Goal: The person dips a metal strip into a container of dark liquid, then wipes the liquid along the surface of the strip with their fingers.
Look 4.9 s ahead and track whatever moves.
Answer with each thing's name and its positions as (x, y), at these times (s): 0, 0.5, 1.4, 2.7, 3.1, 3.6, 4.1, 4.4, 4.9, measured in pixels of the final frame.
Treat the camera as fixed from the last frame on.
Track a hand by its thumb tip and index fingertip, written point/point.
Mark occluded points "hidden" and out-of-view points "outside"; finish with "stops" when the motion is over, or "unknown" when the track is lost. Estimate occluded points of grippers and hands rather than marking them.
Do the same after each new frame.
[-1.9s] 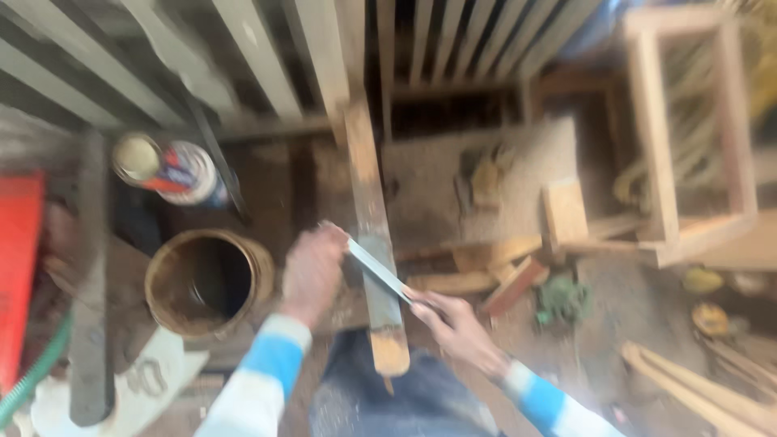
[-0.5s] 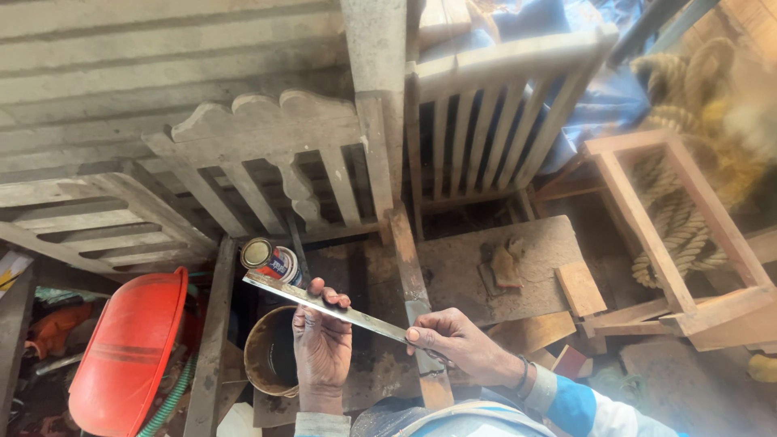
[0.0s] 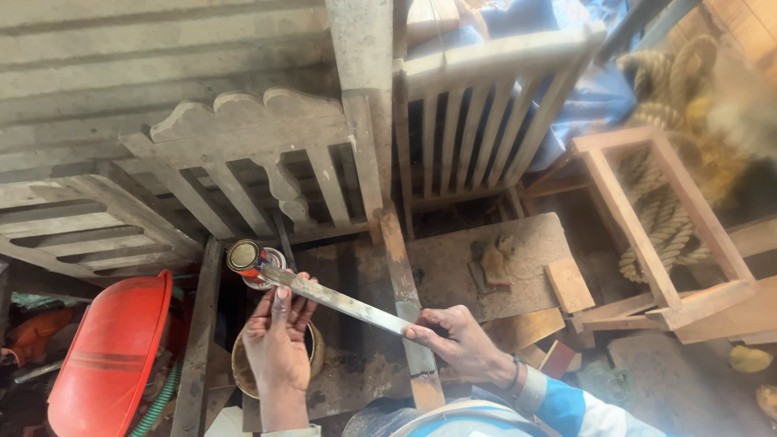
long flat metal strip: (352, 308) (360, 313) (245, 412) outside outside outside outside stops
left hand: (284, 290)/(290, 275) (287, 291)/(283, 289) outside outside outside outside outside outside outside
right hand: (409, 334)/(413, 339) (413, 335)/(422, 334) (298, 392)/(294, 374) (211, 429)/(208, 407) outside/(157, 405) (167, 431)/(168, 399) (188, 409)/(189, 377) (195, 402)/(198, 371) (191, 410)/(194, 379)

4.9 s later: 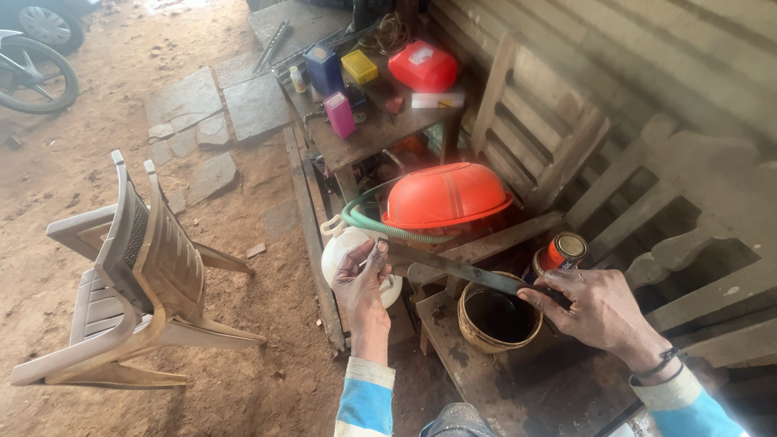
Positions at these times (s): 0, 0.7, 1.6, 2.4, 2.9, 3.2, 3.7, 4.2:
long flat metal strip: (474, 273) (467, 273) (462, 274) (456, 276) (452, 281) (453, 273) stops
left hand: (383, 247)/(372, 243) (376, 246)/(366, 241) (369, 249)/(369, 248) (361, 252)/(355, 252) (355, 254)/(352, 252) (363, 252)/(361, 245) (367, 254)/(367, 258) (395, 258)/(394, 258)
right hand: (525, 298)/(539, 287) (520, 299)/(531, 287) (515, 299)/(525, 286) (506, 301)/(518, 287) stops

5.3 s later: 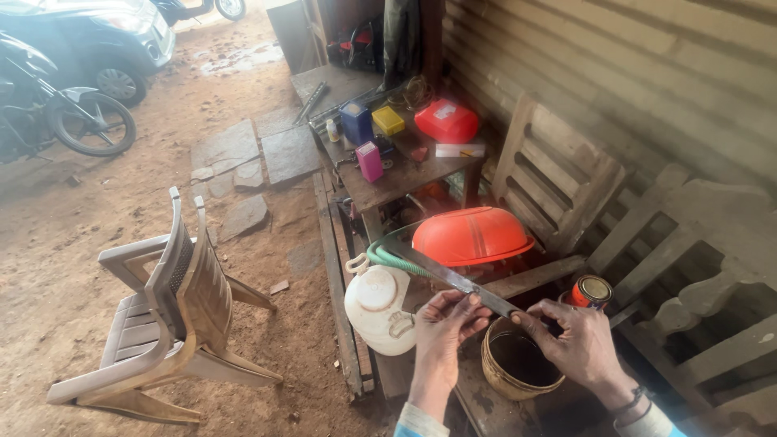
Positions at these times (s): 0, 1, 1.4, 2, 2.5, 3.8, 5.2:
long flat metal strip: (465, 285) (530, 296) (515, 301) (513, 300) (507, 294) (512, 286) (513, 290)
left hand: (474, 300)/(471, 296) (498, 294)/(501, 286) (493, 297)/(499, 287) (499, 283)/(495, 280) (498, 288)/(496, 284) (513, 291)/(513, 290) (515, 292)/(515, 291)
right hand: (520, 321)/(526, 315) (573, 286)/(544, 300) (534, 322)/(516, 315) (530, 331)/(516, 313) (531, 328)/(521, 310) (545, 341)/(545, 326) (549, 333)/(545, 327)

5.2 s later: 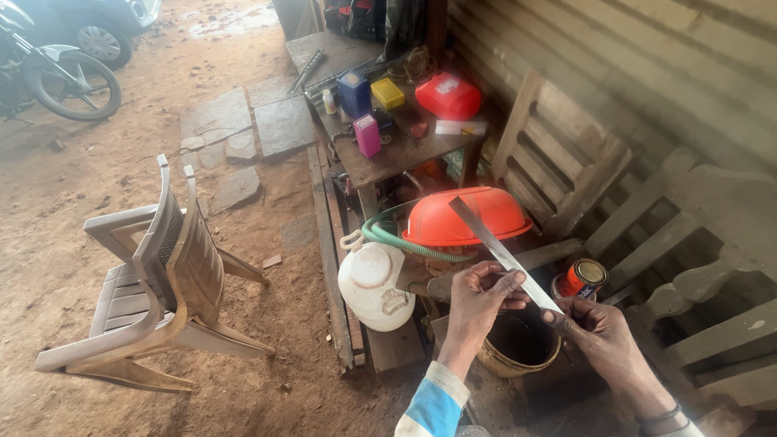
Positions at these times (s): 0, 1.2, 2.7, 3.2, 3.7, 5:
long flat metal strip: (517, 272) (518, 272) (523, 273) (513, 268) (528, 316) (528, 323)
left hand: (520, 274)/(520, 272) (517, 276)/(521, 278) (520, 272)/(524, 272) (481, 222)/(485, 226) (511, 280)/(508, 280) (521, 326)/(526, 319)
right hand: (550, 316)/(545, 309) (550, 320)/(547, 311) (552, 324)/(548, 312) (553, 324)/(549, 324) (535, 345)/(534, 343) (541, 309)/(531, 321)

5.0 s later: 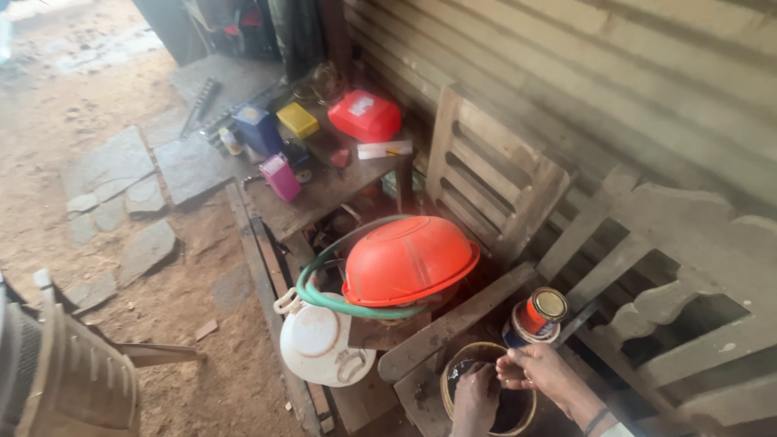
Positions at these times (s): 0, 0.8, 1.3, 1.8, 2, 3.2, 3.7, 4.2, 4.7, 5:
long flat metal strip: (501, 374) (515, 379) (570, 407) (610, 428) (641, 431) outside outside outside outside outside
left hand: (495, 381)/(498, 371) (507, 384)/(506, 376) (544, 371)/(552, 370) (563, 383)/(572, 385) (618, 422)/(621, 406) outside outside/(671, 436) outside outside outside
right hand: (511, 353)/(504, 368) (525, 362)/(516, 351) (590, 427)/(574, 399) outside/(629, 424) outside/(632, 433) outside outside outside outside outside

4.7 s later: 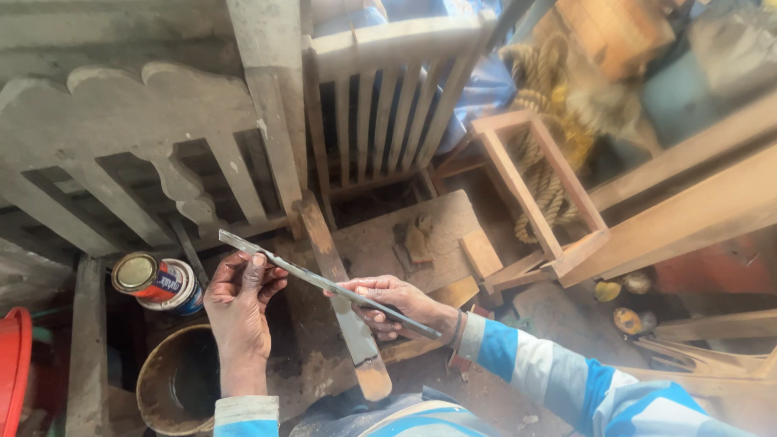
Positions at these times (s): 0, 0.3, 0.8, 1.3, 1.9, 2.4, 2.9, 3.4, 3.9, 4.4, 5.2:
long flat metal strip: (330, 285) (338, 291) (342, 291) (345, 291) (343, 299) (345, 303) (343, 306) (340, 306) (341, 308) (342, 315) (342, 317)
left hand: (258, 260)/(254, 256) (267, 265)/(262, 261) (271, 266)/(267, 265) (285, 264)/(277, 261) (295, 267)/(281, 264) (297, 268)/(283, 268) (296, 273)/(283, 267) (294, 275)/(281, 268) (296, 276)/(282, 267) (298, 276)/(285, 268) (303, 276)/(290, 270)
right hand: (360, 292)/(331, 294) (367, 295)/(338, 298) (373, 293)/(343, 298) (378, 298)/(348, 295) (373, 307)/(345, 303) (372, 311)/(348, 318) (369, 315)/(358, 332) (368, 316)/(355, 330) (368, 318)/(354, 332) (372, 327)/(357, 340) (374, 332)/(363, 346)

